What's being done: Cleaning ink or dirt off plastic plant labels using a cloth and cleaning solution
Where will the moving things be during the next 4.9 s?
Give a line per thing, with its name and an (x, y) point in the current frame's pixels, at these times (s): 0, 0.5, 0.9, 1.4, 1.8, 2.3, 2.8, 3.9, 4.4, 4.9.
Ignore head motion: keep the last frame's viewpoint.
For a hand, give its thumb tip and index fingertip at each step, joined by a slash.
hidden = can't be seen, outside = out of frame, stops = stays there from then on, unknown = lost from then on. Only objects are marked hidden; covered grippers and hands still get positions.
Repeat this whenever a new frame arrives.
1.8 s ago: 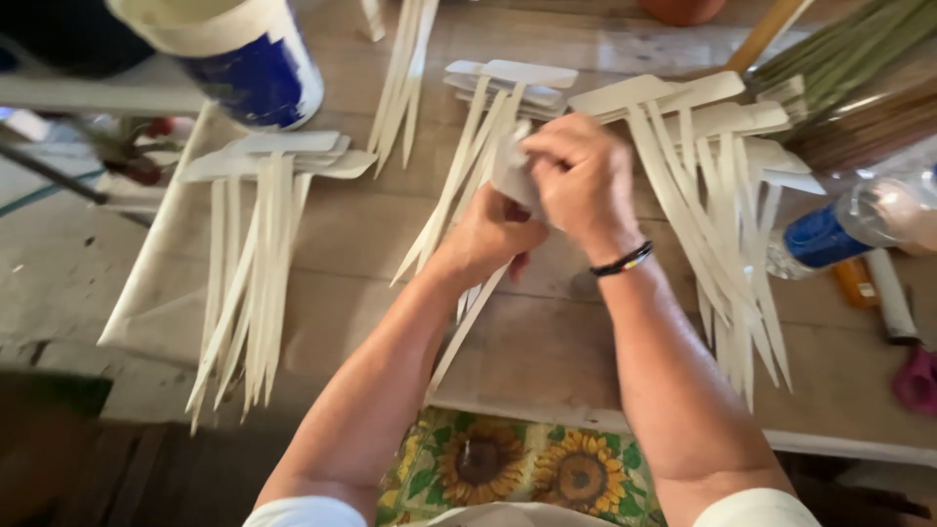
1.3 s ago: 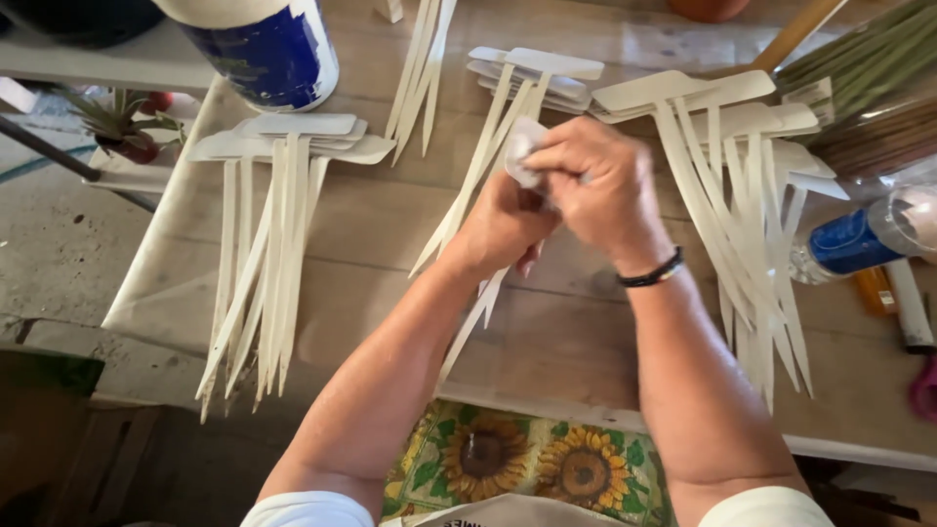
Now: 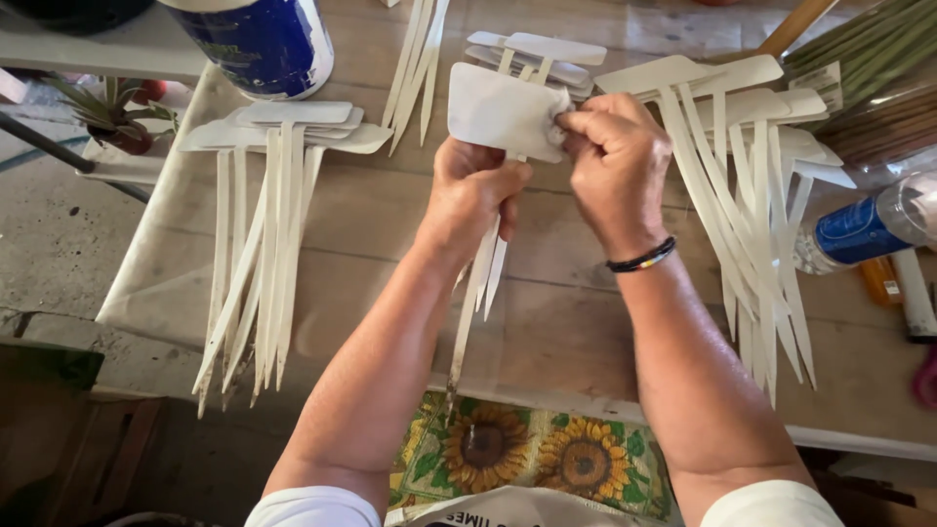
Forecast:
white cotton wad: (561, 120) (528, 136) (539, 130) (517, 137) (565, 117) (543, 134) (574, 128) (642, 79) (675, 69) (576, 120)
white T-shaped plant label: (507, 113) (529, 145) (538, 156) (525, 140) (510, 115) (518, 117) (530, 125) (503, 104) (522, 26) (528, 40)
left hand: (529, 170)/(532, 163) (558, 212)/(546, 214) (573, 218)/(549, 238) (563, 208)/(550, 217) (535, 174)/(537, 164) (542, 180)/(541, 171) (546, 186)/(547, 170) (521, 178)/(532, 153) (550, 52)/(543, 57) (562, 124)/(563, 98)
right hand: (556, 123)/(559, 123) (559, 136)/(530, 135) (565, 127)/(542, 138) (526, 135)/(527, 146) (560, 114)/(569, 126) (571, 125)/(550, 130) (577, 122)/(585, 109) (643, 100)/(646, 78) (665, 95)/(683, 75) (580, 130)/(578, 112)

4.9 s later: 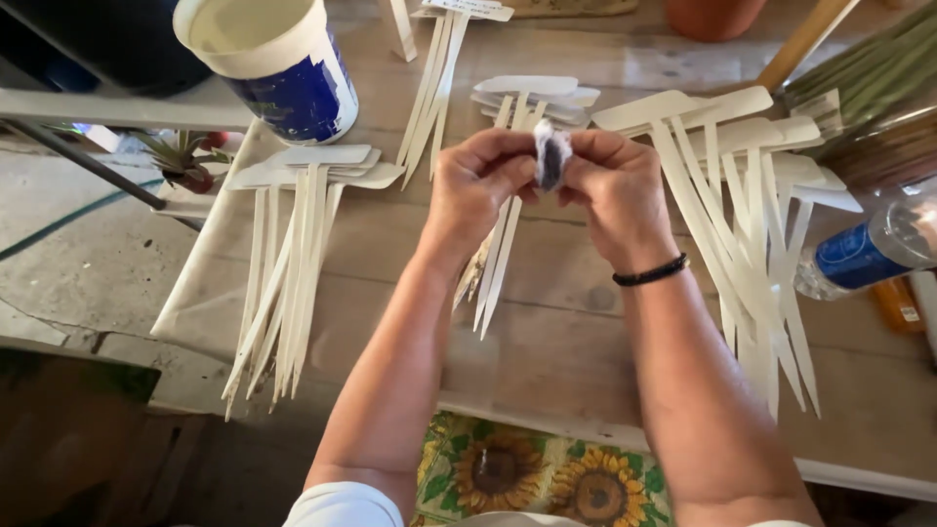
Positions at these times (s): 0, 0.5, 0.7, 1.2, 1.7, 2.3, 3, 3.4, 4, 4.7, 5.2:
white cotton wad: (549, 157) (526, 170) (522, 163) (518, 159) (530, 159) (537, 166) (512, 159) (517, 155) (522, 169) (526, 170) (528, 177)
left hand: (536, 161)/(535, 139) (513, 169)/(512, 167) (501, 156)/(500, 157) (503, 158)/(497, 161) (516, 171)/(514, 165) (520, 174)/(516, 171) (507, 175)/(501, 171) (510, 166)/(513, 151) (511, 162)/(512, 148) (518, 168)/(500, 170) (522, 175)/(512, 173)
right hand: (555, 166)/(551, 149) (532, 173)/(530, 158) (534, 155)/(536, 148) (528, 164)/(540, 145) (528, 165)/(544, 148) (546, 161)/(554, 142) (529, 158)/(515, 155) (512, 164)/(519, 141) (520, 161)/(526, 147) (877, 203)/(901, 179) outside

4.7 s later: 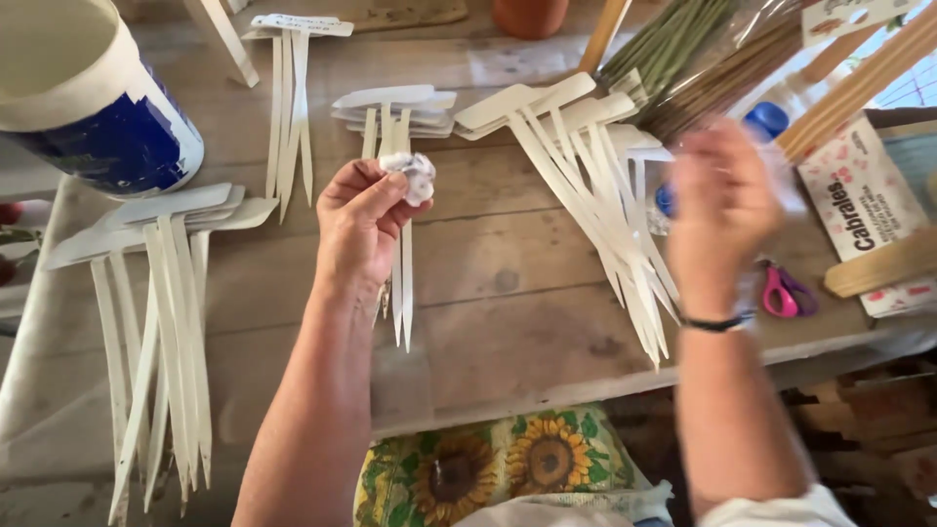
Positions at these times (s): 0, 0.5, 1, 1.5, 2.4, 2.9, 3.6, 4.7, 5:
clear bottle with blue cap and label: (694, 179) (694, 179) (707, 180) (703, 183) (520, 172) (497, 149) (509, 153) (501, 151) (496, 153)
right hand: (691, 150)/(702, 129) (732, 151)/(768, 124) (736, 113)/(763, 118) (805, 104)/(774, 120) (518, 189)/(512, 137) (526, 163)/(496, 121) (534, 173)/(502, 127) (486, 116)/(503, 72) (491, 118)/(488, 81)

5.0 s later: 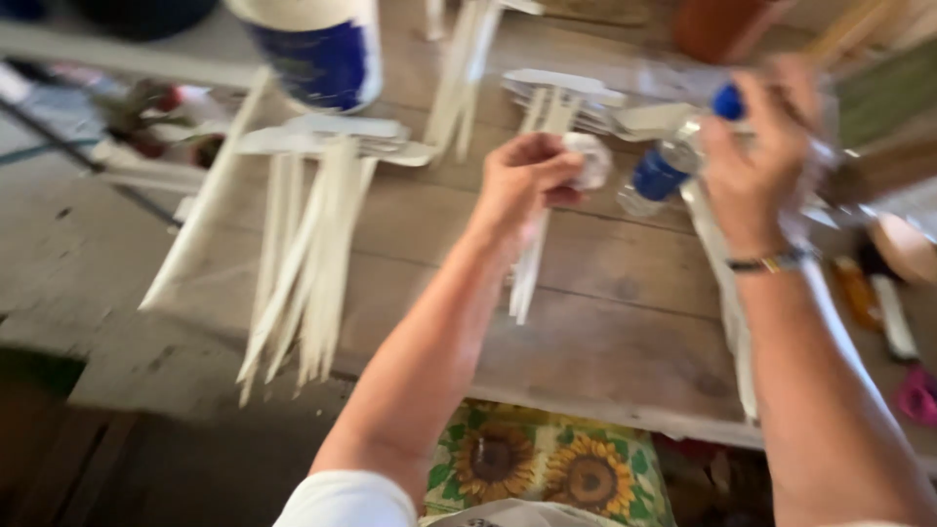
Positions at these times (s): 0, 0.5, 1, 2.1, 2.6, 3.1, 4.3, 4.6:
white cotton wad: (587, 160) (580, 150) (602, 148) (603, 152) (583, 163) (572, 161) (579, 162) (559, 184)
clear bottle with blue cap and label: (674, 158) (687, 139) stops
white T-shaped plant label: (346, 127) (346, 127) (346, 127) (386, 98) (559, 175) (561, 193) (559, 199) (533, 163)
left hand: (581, 159)/(570, 147) (568, 149)/(558, 148) (509, 137)/(510, 126) (380, 134)/(365, 109) (568, 237)/(565, 191) (562, 252)/(572, 217) (563, 264)/(572, 232) (540, 229)/(540, 176)
right hand: (712, 119)/(728, 81) (583, 171)/(574, 143) (601, 165)/(600, 143) (604, 162)/(610, 145) (592, 176)/(594, 159) (582, 167)/(572, 166) (581, 174)/(576, 166) (569, 180)/(566, 180)

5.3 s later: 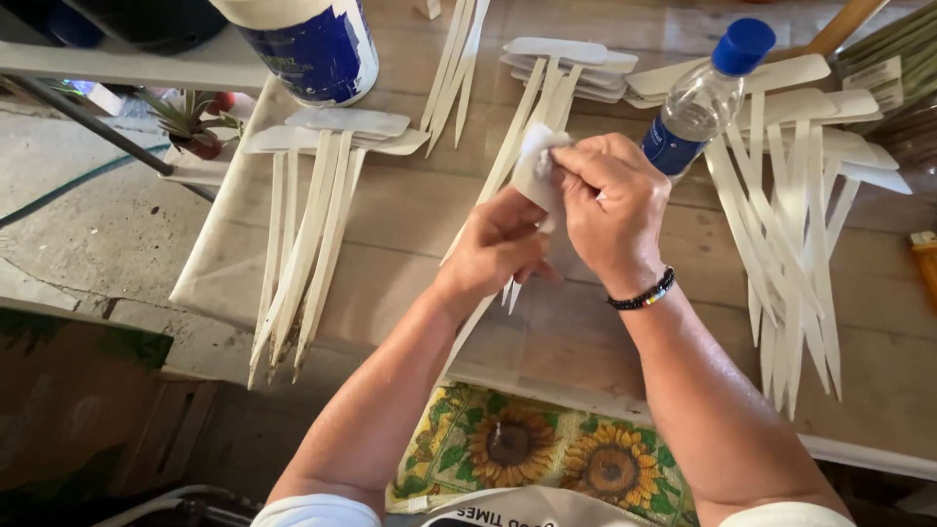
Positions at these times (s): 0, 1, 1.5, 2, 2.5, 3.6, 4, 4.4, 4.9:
white cotton wad: (548, 152) (561, 149) (620, 126) (566, 151) (557, 148) (538, 171) (543, 170) (554, 172) (570, 146)
white T-shaped plant label: (539, 173) (539, 171) (496, 140) (532, 167) (548, 183) (533, 155) (518, 142) (530, 156) (540, 162)
left hand: (545, 240)/(558, 200) (544, 239)/(554, 207) (498, 217)/(490, 144) (540, 239)/(549, 201) (553, 255)/(571, 216) (546, 230)/(561, 189) (521, 220)/(522, 156) (533, 232)/(540, 182) (541, 236)/(552, 188)
right hand: (561, 160)/(552, 156) (569, 156)/(560, 152) (625, 134)/(620, 134) (568, 160)/(564, 160) (568, 163)/(552, 161) (553, 171)/(539, 170) (555, 171)/(546, 171) (557, 167)/(554, 176) (573, 153)/(567, 152)

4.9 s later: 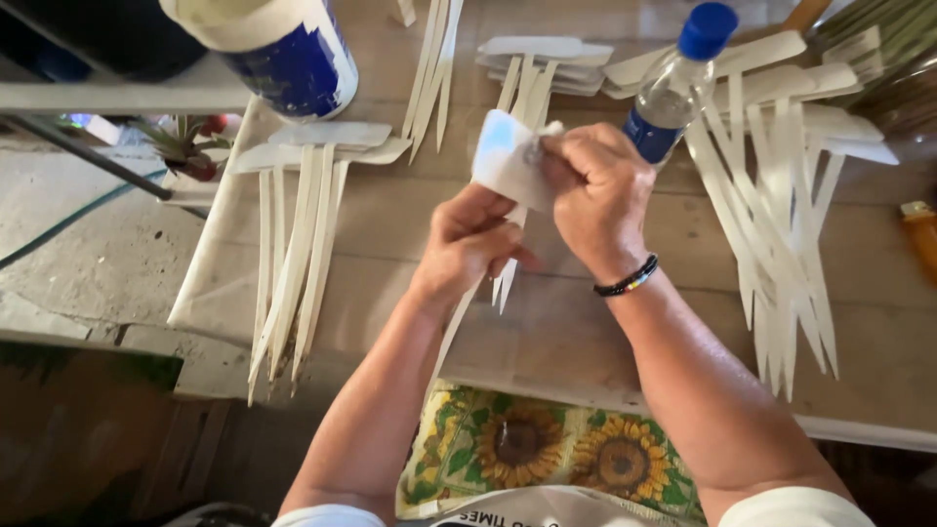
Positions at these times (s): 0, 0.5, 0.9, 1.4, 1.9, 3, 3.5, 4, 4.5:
white cotton wad: (543, 143) (570, 126) (583, 119) (572, 124) (561, 128) (538, 143) (512, 164) (516, 152) (524, 152)
white T-shaped plant label: (514, 161) (459, 134) (518, 20) (554, 29) stops
white T-shaped plant label: (335, 133) (335, 133) (335, 133) (335, 133) (321, 143) (539, 197) (519, 200) (512, 182) (494, 166)
left hand: (521, 234)/(529, 186) (474, 207)/(454, 138) (516, 63)/(515, 49) (330, 143)/(336, 136) (319, 168)/(318, 164) (550, 252)/(561, 211) (555, 250)/(569, 212) (545, 243)/(557, 212) (529, 221)/(537, 199)
right hand: (547, 149)/(540, 149) (565, 133)/(567, 125) (576, 126)/(589, 116) (566, 127)/(574, 121) (556, 132)/(564, 124) (544, 146)/(539, 142) (518, 167)/(504, 170) (527, 165)/(513, 169) (528, 158)/(522, 155)

